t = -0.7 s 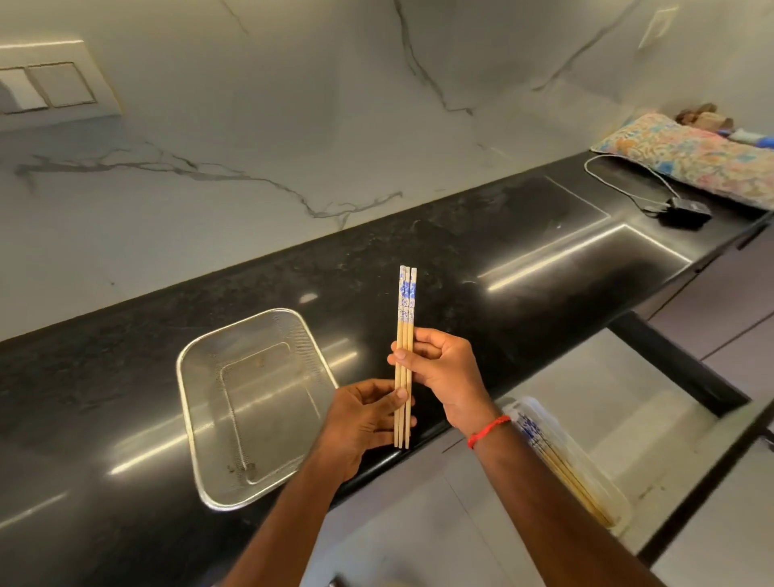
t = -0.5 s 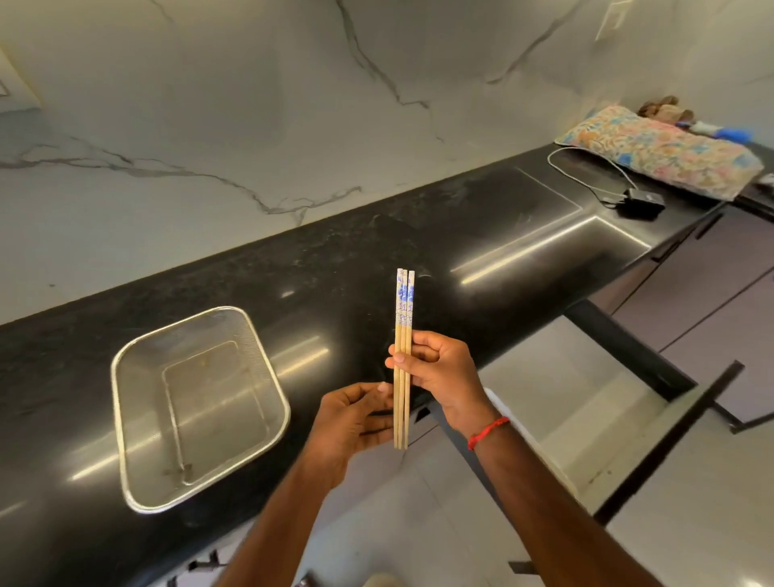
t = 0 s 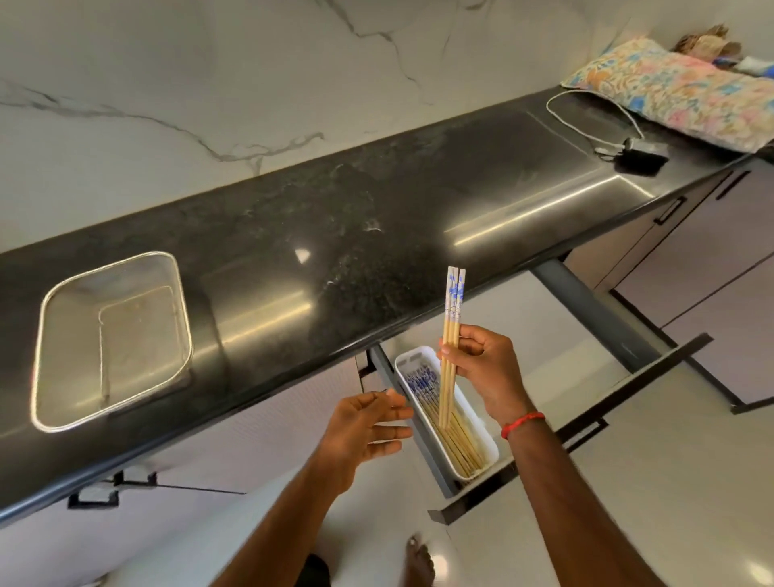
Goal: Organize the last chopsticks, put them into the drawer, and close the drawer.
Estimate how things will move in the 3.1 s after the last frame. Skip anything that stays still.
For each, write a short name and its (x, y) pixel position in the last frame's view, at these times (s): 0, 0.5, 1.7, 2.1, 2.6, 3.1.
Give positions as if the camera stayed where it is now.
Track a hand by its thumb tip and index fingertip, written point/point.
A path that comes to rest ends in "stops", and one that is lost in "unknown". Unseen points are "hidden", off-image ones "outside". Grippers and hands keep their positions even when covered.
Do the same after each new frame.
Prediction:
wooden chopsticks with blue-white tops: (451, 347) (460, 382) (441, 404) hidden hidden hidden
kitchen drawer with black handle: (536, 367) (536, 367) (536, 367) (536, 367) (517, 373) (509, 361)
left hand: (394, 393)/(408, 401) (433, 399)/(437, 406) (422, 409)/(428, 418) (426, 417)/(431, 426) (456, 527)/(442, 506) (447, 495)/(434, 481)
right hand: (444, 352)/(445, 336) (455, 387)/(451, 373) (445, 400)/(443, 398) (445, 409)/(446, 405) (532, 460)/(559, 439) (504, 433)/(522, 417)

